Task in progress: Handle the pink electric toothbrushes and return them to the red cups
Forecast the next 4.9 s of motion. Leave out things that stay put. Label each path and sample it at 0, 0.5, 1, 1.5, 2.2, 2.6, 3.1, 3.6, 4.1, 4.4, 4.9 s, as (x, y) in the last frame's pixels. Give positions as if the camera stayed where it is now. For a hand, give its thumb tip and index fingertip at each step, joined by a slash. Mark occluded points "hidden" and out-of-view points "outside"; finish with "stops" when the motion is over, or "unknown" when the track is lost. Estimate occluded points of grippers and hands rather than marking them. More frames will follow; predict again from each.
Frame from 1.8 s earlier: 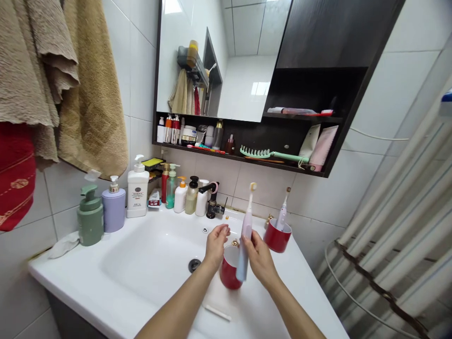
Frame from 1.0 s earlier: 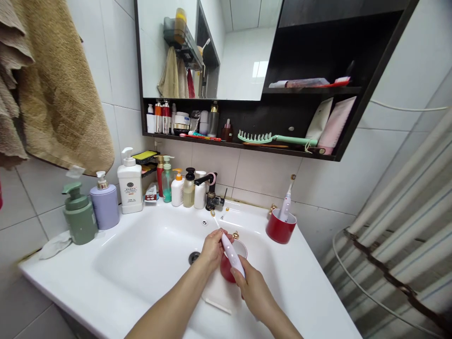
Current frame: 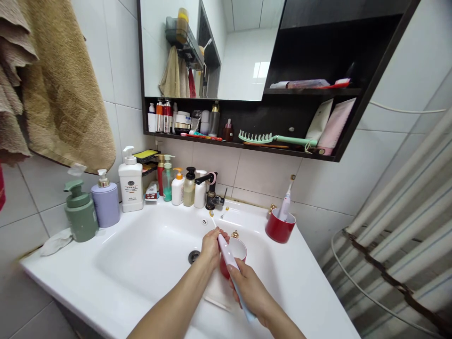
pink and blue electric toothbrush: (232, 269) (231, 269) (231, 271) (229, 260) (236, 257) (231, 261) (233, 259) (230, 266) (234, 268) (234, 266) (233, 271)
white and yellow brush head: (214, 220) (213, 220) (213, 220) (210, 220) (235, 215) stops
white and yellow brush head: (225, 212) (225, 212) (225, 212) (225, 212) (225, 212) (229, 210) (215, 211) (211, 220) (216, 221) (219, 219) (219, 217)
left hand: (221, 228)/(222, 232) (220, 228)/(221, 232) (219, 228)/(220, 232) (219, 228)/(220, 232) (236, 215)/(237, 220) (229, 213)/(228, 212) (216, 219)/(217, 223) (219, 223)/(216, 228) (225, 227)/(226, 236) (226, 226)/(228, 234) (226, 226)/(228, 232)
right hand: (230, 264)/(225, 271) (230, 264)/(224, 268) (229, 263)/(225, 271) (230, 267)/(228, 270) (238, 264)/(234, 257) (231, 272)/(229, 261) (235, 268)/(229, 264) (231, 271)/(225, 267) (232, 271)/(227, 265) stops

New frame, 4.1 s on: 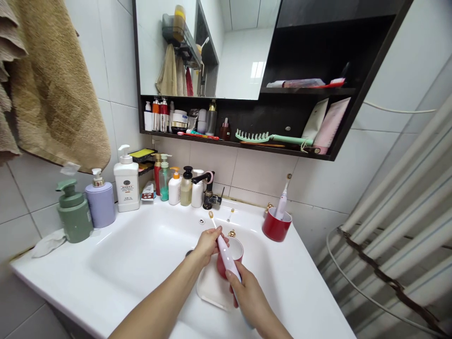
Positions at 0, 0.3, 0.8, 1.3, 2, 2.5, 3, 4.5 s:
pink and blue electric toothbrush: (230, 266) (231, 265) (230, 270) (243, 227) (245, 221) (254, 200) (249, 196) (249, 196)
pink electric toothbrush with sticker: (282, 206) (282, 206) (282, 206) (282, 206) (282, 206) (282, 206) (282, 206) (281, 236)
red cup with gold ornament: (230, 259) (230, 259) (230, 259) (230, 259) (240, 247) (252, 218) (249, 215) (249, 215)
red cup with gold ornament: (277, 225) (277, 225) (277, 225) (277, 225) (277, 225) (277, 225) (277, 225) (266, 255)
white and yellow brush head: (213, 220) (215, 218) (216, 216) (262, 184) (250, 193) (257, 175) (248, 173) (248, 173)
white and yellow brush head: (288, 182) (288, 182) (288, 182) (288, 182) (288, 182) (288, 182) (288, 182) (296, 200)
left hand: (222, 226)/(222, 235) (223, 226)/(225, 233) (223, 225)/(225, 231) (221, 237)/(223, 233) (237, 246)/(240, 245) (250, 215)/(252, 215) (250, 205)/(243, 187) (241, 235)/(240, 235)
right hand: (228, 270)/(224, 264) (228, 267)/(225, 263) (226, 263)/(222, 262) (239, 223)/(238, 224) (244, 220)/(241, 223) (255, 217)/(257, 208) (263, 212)/(273, 198) (266, 257)/(267, 259)

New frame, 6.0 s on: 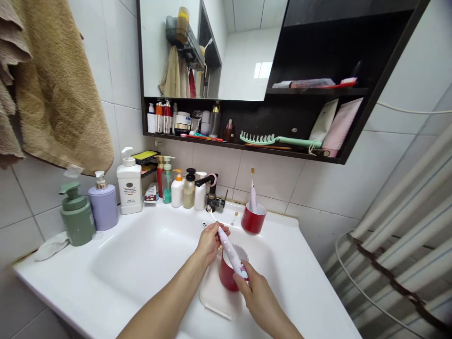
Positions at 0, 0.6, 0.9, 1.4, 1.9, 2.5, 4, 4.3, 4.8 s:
pink electric toothbrush with sticker: (232, 256) (228, 257) (227, 258) (227, 259) (231, 261) (236, 258) (240, 257) (233, 262) (228, 264)
white and yellow brush head: (234, 217) (234, 217) (234, 217) (234, 217) (234, 217) (234, 217) hidden (208, 213) (207, 213)
white and yellow brush head: (211, 214) (209, 215) (208, 215) (208, 216) (207, 217) (230, 215) stops
left hand: (220, 223)/(221, 226) (216, 222)/(217, 225) (215, 223)/(216, 226) (215, 224)/(216, 227) (213, 223)/(214, 225) (230, 220)/(231, 223) unknown
right hand: (235, 272)/(233, 273) (231, 271)/(230, 279) (231, 272)/(229, 280) (231, 274)/(231, 281) (235, 275)/(233, 281) (239, 280)/(235, 271) (241, 275)/(237, 266) (235, 278)/(231, 278) (229, 280)/(228, 282)

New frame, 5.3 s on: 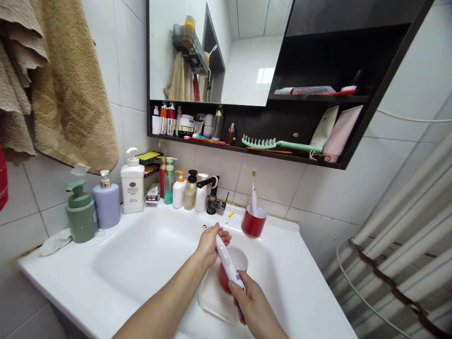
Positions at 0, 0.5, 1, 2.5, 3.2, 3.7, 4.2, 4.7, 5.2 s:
pink and blue electric toothbrush: (254, 202) (254, 202) (254, 202) (254, 202) (254, 202) (254, 202) (254, 202) (256, 203) (235, 239)
pink electric toothbrush with sticker: (229, 266) (231, 265) (234, 268) (236, 270) (242, 237) (255, 241) (299, 224) (294, 217) (294, 217)
red cup with gold ornament: (254, 221) (254, 221) (254, 221) (254, 221) (254, 221) (254, 221) (254, 221) (259, 223) (239, 267)
red cup with gold ornament: (232, 271) (232, 271) (232, 271) (232, 271) (234, 277) (250, 276) (293, 252) (287, 237) (287, 237)
white and yellow brush head: (208, 217) (209, 220) (213, 214) (221, 212) (253, 193) (260, 210) (309, 197) (303, 192) (303, 192)
white and yellow brush head: (254, 179) (254, 179) (254, 179) (254, 179) (254, 179) (254, 179) (254, 179) (255, 180) (233, 205)
left hand: (220, 224)/(221, 229) (213, 225)/(215, 225) (219, 225)/(221, 223) (226, 225)/(228, 229) (229, 270)/(236, 259) (247, 279)/(253, 274) (295, 249)/(299, 245) (259, 223)/(260, 217) (231, 269)/(238, 266)
right hand: (230, 280)/(228, 281) (233, 277)/(230, 282) (233, 273)/(233, 285) (236, 270)/(234, 281) (240, 230)/(238, 229) (251, 242)/(247, 246) (294, 224)/(292, 223) (298, 213)/(296, 210) (239, 248)/(240, 238)

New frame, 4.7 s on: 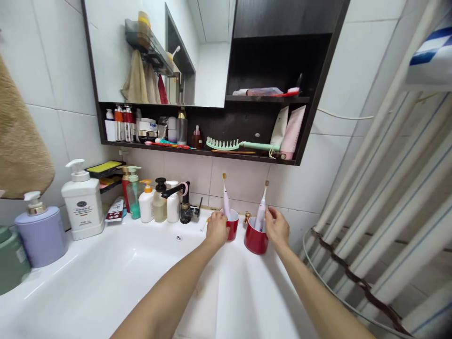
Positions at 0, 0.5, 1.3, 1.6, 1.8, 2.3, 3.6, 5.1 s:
pink and blue electric toothbrush: (227, 205) (204, 250) (195, 261) (215, 245) (216, 299) (197, 296) (188, 297) (206, 271)
red cup with gold ornament: (230, 226) (209, 280) (204, 299) (202, 295) (200, 289) stops
white and yellow brush head: (225, 182) (201, 213) (186, 227) (243, 194) (193, 229) (178, 235) (169, 236) (215, 227)
left hand: (228, 227)/(230, 220) (198, 285)/(205, 281) (192, 304)/(199, 296) (192, 288)/(198, 276) (192, 253)/(199, 252) (187, 246)/(186, 249) (175, 243)/(172, 245) unknown
right hand: (263, 212)/(262, 208) (207, 259)/(209, 247) (193, 263)/(193, 258) (216, 237)/(218, 227) (207, 273)/(205, 258) (195, 298)/(191, 298) (189, 305)/(185, 311) (204, 288)/(202, 272)

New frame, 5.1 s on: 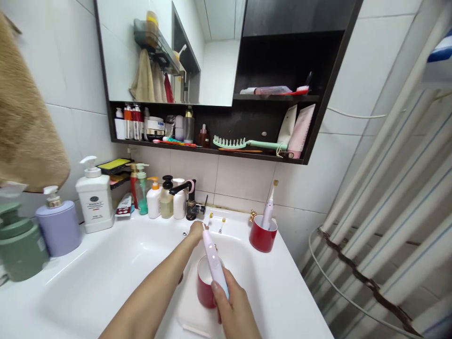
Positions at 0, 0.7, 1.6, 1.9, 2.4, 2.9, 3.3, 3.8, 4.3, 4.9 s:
pink and blue electric toothbrush: (215, 266) (201, 286) (204, 287) (207, 286) (206, 294) (206, 293) (220, 249) (233, 227) (240, 205) (237, 205)
red cup with gold ornament: (208, 283) (208, 283) (208, 283) (208, 283) (208, 283) (208, 283) (212, 288) (229, 255) (242, 222) (237, 237)
white and yellow brush head: hidden (183, 229) (186, 228) (189, 230) (189, 227) (193, 222) (233, 208) (236, 196) (240, 180) (237, 181)
right hand: (214, 281)/(211, 266) (201, 296)/(198, 300) (202, 293)/(201, 302) (204, 293)/(202, 298) (203, 287)/(203, 300) (205, 279)/(203, 295) (215, 246)/(214, 252) (232, 234)/(233, 230) (244, 232)/(246, 220) (245, 218)/(265, 192)

